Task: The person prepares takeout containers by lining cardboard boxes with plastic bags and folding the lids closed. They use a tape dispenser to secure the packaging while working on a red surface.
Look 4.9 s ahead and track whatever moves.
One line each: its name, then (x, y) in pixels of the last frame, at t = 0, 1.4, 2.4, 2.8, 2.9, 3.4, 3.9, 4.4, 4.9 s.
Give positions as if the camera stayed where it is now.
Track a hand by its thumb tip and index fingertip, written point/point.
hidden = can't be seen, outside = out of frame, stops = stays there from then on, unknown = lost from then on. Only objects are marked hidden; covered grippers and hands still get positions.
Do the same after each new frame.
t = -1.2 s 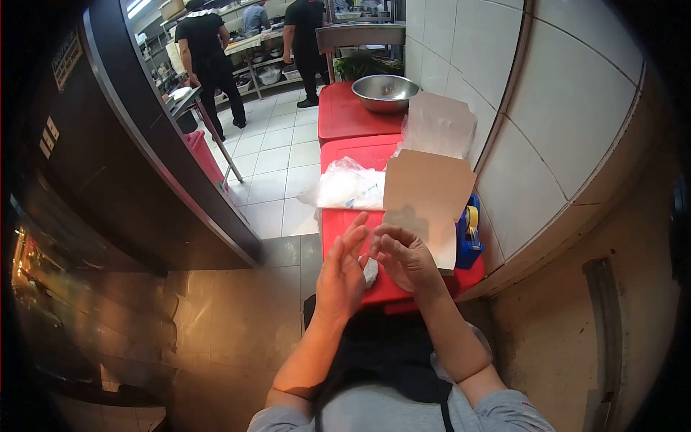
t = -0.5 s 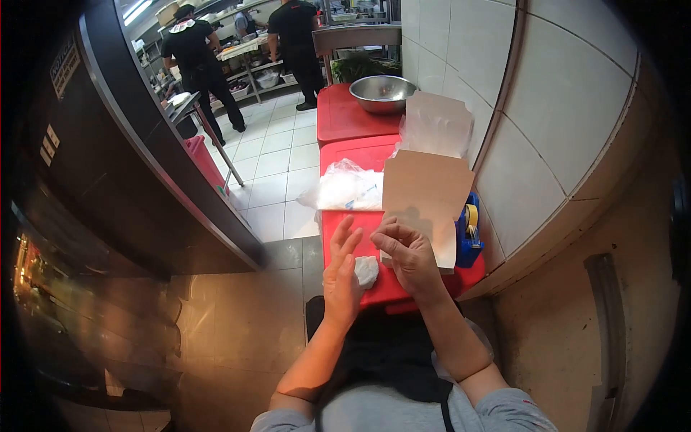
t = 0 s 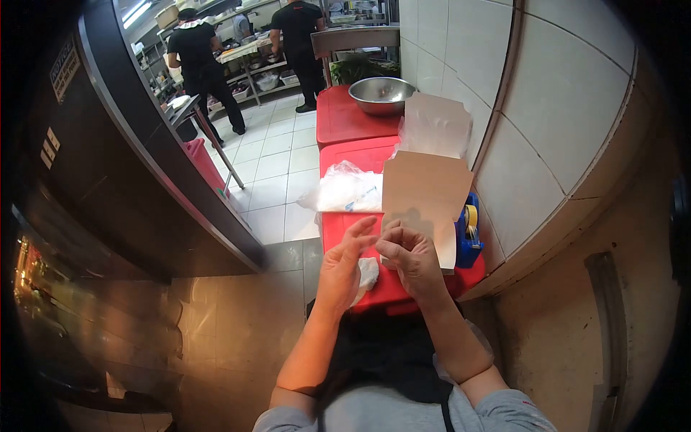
clear plastic liner sheet: (480, 343) (480, 343) (421, 278) (438, 280) (442, 286) (400, 226) (415, 206) (423, 237) (429, 251)
left hand: (359, 243)/(375, 235) (392, 284)/(394, 272) (386, 243)/(378, 251) (367, 264)/(366, 262) (360, 264)/(359, 268) (355, 285)/(354, 287) (363, 264)/(365, 255) (371, 261)/(364, 245) (387, 235)/(382, 223)
right hand: (382, 246)/(380, 244) (418, 247)/(418, 247) (450, 263)/(444, 257) (488, 222)/(488, 221) (511, 182)/(510, 180) (465, 269)/(479, 250) (458, 238)/(457, 215) (460, 262)/(451, 250) (458, 261)/(452, 254)

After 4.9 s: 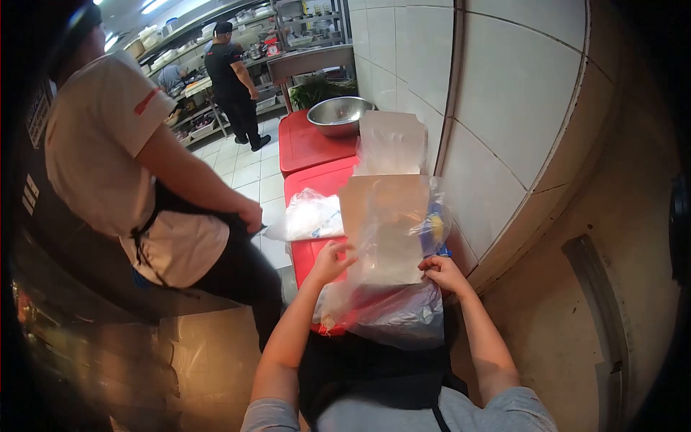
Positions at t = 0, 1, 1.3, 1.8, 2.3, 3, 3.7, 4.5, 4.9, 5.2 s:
clear plastic liner sheet: (389, 270) (383, 260) (387, 266) (375, 276) (380, 276) (387, 271) (382, 264) (382, 258) stops
left hand: (352, 257)/(346, 247) (326, 244)/(326, 242) (346, 284)/(351, 273) (331, 297)/(333, 298) (331, 298)/(316, 280) unknown
right hand: (426, 273)/(420, 266) (427, 270)/(422, 260) (423, 269)/(425, 258) (422, 272)/(427, 254) (435, 303)/(430, 294) (444, 308)/(435, 297) (388, 258)/(382, 249) (387, 282)/(386, 277) stops

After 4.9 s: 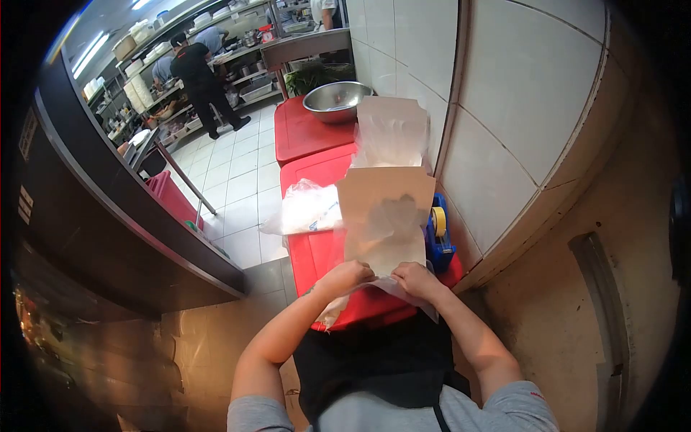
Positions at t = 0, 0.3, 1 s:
brown cardboard takeout box: (385, 221) (386, 216) (443, 237)
left hand: (370, 282)/(369, 278) (369, 277)/(374, 271) (366, 286)/(381, 285)
right hand: (393, 278)/(393, 276) (392, 277)/(391, 275) (383, 314)/(384, 306)

